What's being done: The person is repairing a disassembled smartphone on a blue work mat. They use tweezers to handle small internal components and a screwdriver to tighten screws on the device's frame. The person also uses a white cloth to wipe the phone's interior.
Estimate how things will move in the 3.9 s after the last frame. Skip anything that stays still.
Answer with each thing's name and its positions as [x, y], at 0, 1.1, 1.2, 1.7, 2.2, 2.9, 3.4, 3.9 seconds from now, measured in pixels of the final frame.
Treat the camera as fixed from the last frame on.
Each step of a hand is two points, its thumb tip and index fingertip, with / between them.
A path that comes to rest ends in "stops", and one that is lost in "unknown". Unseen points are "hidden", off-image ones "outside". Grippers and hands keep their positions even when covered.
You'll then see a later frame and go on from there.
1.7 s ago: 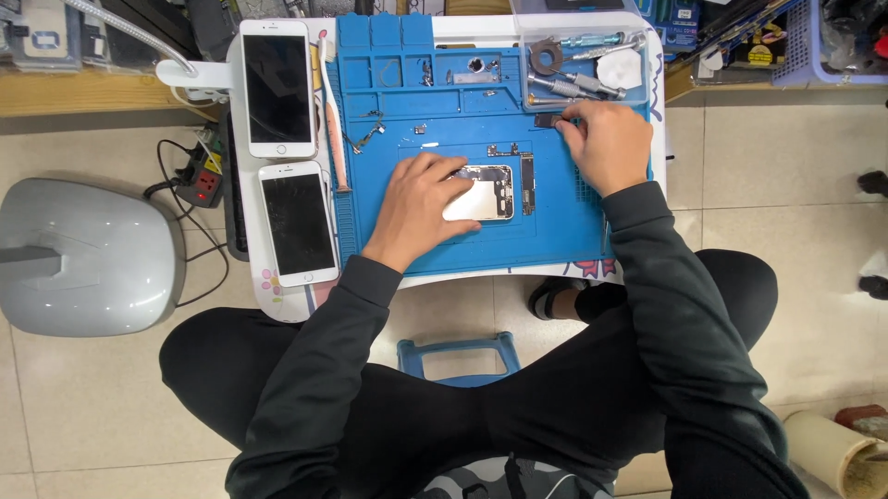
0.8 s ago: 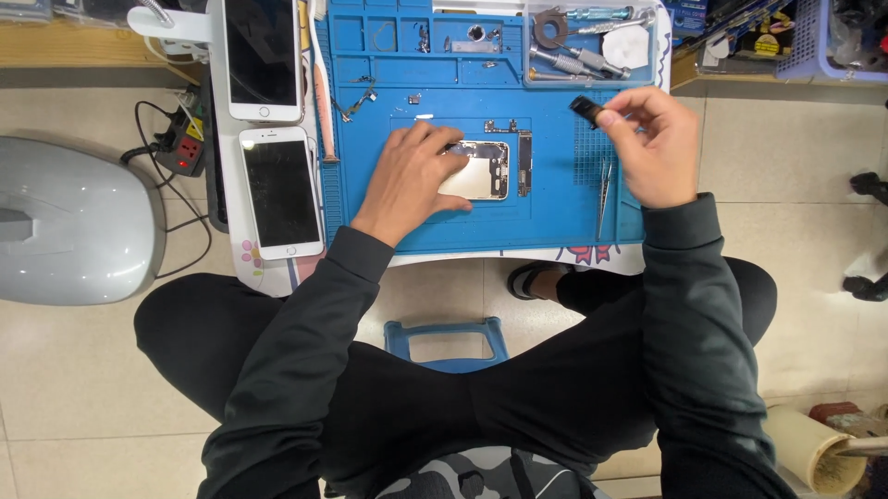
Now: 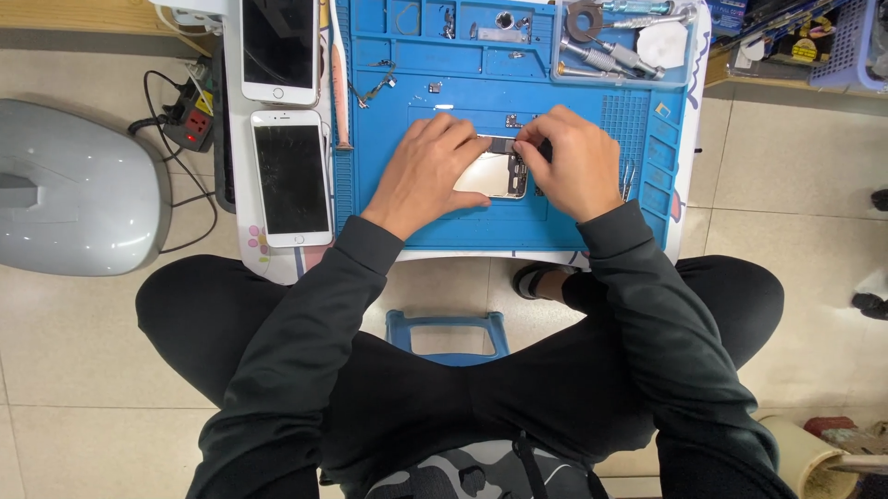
left hand: [486, 201]/[486, 148] [487, 199]/[488, 152] [484, 200]/[488, 152] [487, 199]/[489, 151] [485, 200]/[505, 134] [493, 198]/[509, 154] [492, 199]/[511, 152] [494, 200]/[498, 150]

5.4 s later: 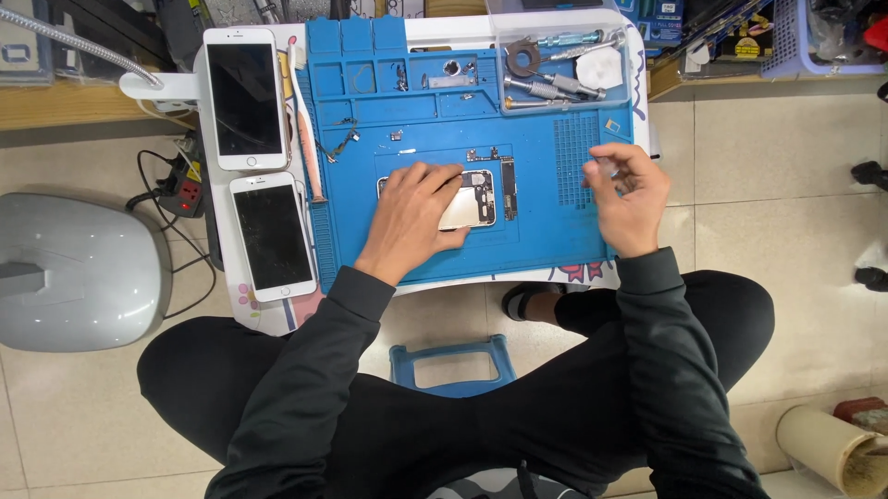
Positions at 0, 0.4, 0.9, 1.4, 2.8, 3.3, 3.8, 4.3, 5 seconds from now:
metal tweezers: [616, 175] [579, 172] [583, 165] [580, 162] [568, 170] [549, 174] [529, 183] [521, 186] [594, 181]
left hand: [461, 230]/[459, 185] [459, 231]/[459, 183] [460, 229]/[459, 184] [459, 229]/[459, 184] [481, 242]/[460, 184] [483, 222]/[470, 187] [466, 201]/[464, 193] [468, 198]/[460, 199] [463, 189]/[463, 189]
right hand: [587, 159]/[590, 153] [563, 179]/[573, 183] [564, 154]/[563, 165] [561, 153]/[561, 163] [541, 163]/[538, 171] [523, 169]/[518, 178] [500, 181]/[499, 188] [490, 187]/[489, 194] [551, 179]/[559, 168]

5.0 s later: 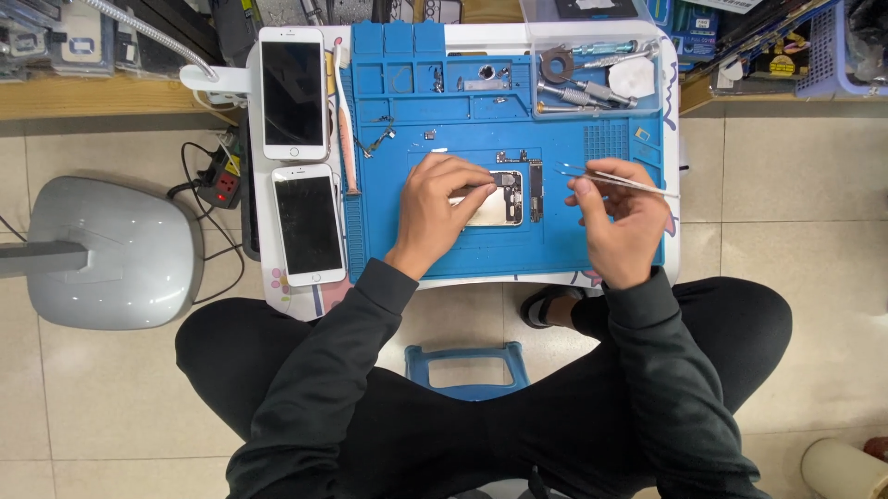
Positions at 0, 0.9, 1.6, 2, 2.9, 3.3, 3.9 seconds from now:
metal tweezers: [622, 182] [576, 234] [572, 233] [572, 234] [595, 187] [560, 180] [551, 179]
left hand: [491, 185]/[491, 185] [502, 215]/[506, 214] [502, 217]/[508, 217] [505, 221]/[511, 217] [505, 222]/[504, 187] stops
right hand: [579, 177]/[587, 168] [535, 228]/[542, 225] [528, 224]/[533, 223] [527, 227]/[532, 225] [561, 182]/[562, 181] [534, 178]/[534, 176] [532, 178]/[532, 177]

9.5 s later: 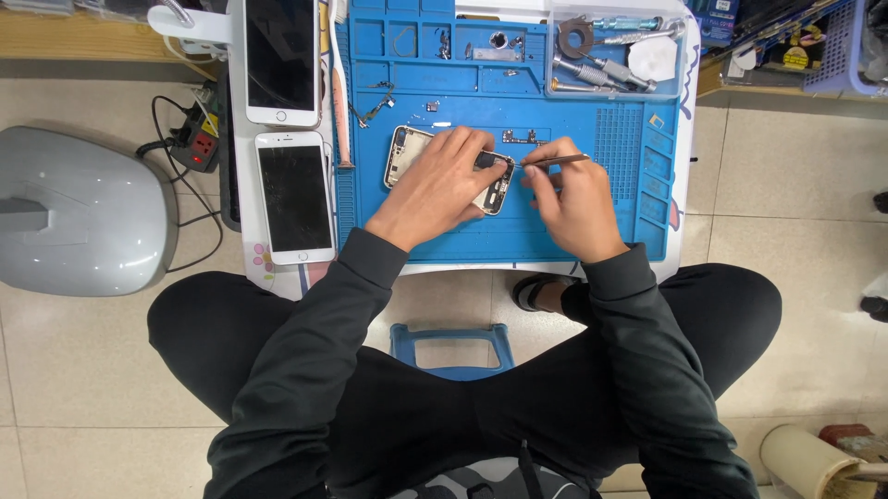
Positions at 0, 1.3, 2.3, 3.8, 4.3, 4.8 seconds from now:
metal tweezers: [552, 161] [581, 160] [577, 163] [591, 154] [561, 155] [558, 152]
left hand: [473, 214]/[498, 172] [511, 176]/[515, 174] [508, 182]/[514, 184] [506, 190]/[509, 168] [498, 202]/[503, 169] [498, 202]/[504, 167]
right hand: [532, 168]/[527, 164] [547, 171]/[546, 164] [539, 177]/[539, 170] [553, 164]/[553, 157] [539, 163]/[535, 157] [538, 158]/[532, 155]

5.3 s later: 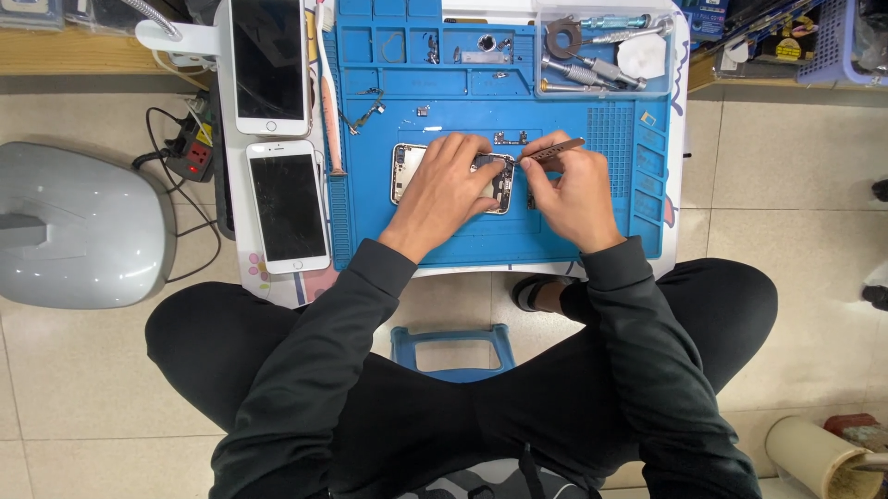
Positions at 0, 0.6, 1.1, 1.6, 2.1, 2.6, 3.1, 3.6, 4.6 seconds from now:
metal tweezers: [552, 151] [553, 152] [542, 160] [537, 161] [537, 160] [566, 155] [565, 162] [528, 197] [508, 181]
left hand: [492, 204]/[497, 169] [491, 203]/[498, 165] [493, 204]/[495, 167] [492, 204]/[495, 168] [492, 204]/[495, 168] [494, 203]/[496, 167] [503, 177]/[505, 179] [446, 131]/[442, 133] [443, 140]/[439, 142]
right hand: [528, 158]/[523, 154] [528, 164]/[525, 156] [523, 167]/[520, 160] [521, 168]/[520, 160] [521, 168]/[518, 160] [540, 162]/[535, 156] [530, 176]/[528, 169] [520, 181]/[508, 183] [523, 175]/[501, 184]

